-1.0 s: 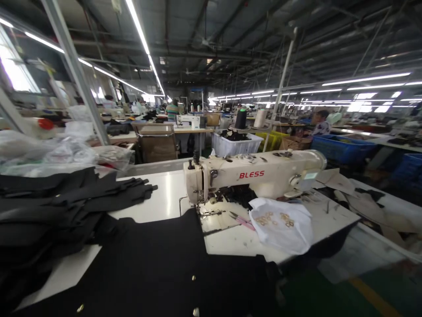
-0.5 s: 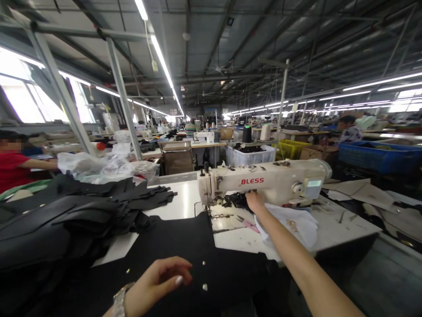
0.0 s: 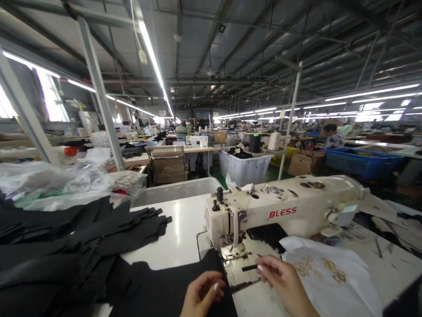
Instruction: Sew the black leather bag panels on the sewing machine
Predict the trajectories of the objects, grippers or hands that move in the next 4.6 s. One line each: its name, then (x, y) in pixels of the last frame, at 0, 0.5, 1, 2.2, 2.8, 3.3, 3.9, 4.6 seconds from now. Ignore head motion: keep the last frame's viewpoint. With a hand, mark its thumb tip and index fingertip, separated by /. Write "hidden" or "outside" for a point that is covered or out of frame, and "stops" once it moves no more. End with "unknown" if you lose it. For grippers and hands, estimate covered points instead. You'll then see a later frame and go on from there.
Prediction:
short black leather strip: (250, 268) (226, 283) (226, 293) (224, 292) (215, 285) (216, 290) (213, 284) (214, 292)
small gold metal ring: hidden hidden hidden (306, 293) (220, 277) (219, 285) (211, 287) (213, 290)
left hand: (218, 282)/(221, 274) (220, 281)/(223, 283) (228, 292)/(225, 286) (225, 291)/(224, 293) (213, 282)/(211, 287) (216, 289)/(215, 291) (213, 288)/(210, 295) (217, 293)/(215, 298)
right hand: (256, 259)/(252, 261) (232, 278)/(229, 279) outside (304, 291)/(314, 297) (220, 281)/(219, 277) (218, 283)/(217, 279) (217, 283)/(214, 284) (215, 290)/(216, 291)

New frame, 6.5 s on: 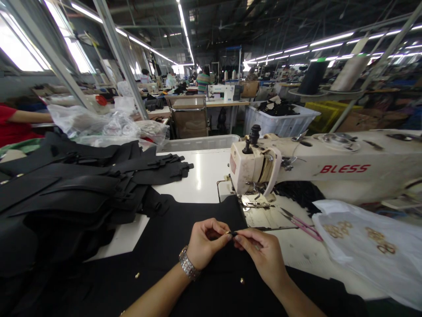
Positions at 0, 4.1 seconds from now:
large black leather bag panel: (193, 255) (216, 238)
left hand: (232, 236)/(223, 239) (240, 203)/(238, 207)
right hand: (236, 237)/(232, 236) (253, 263)/(250, 247)

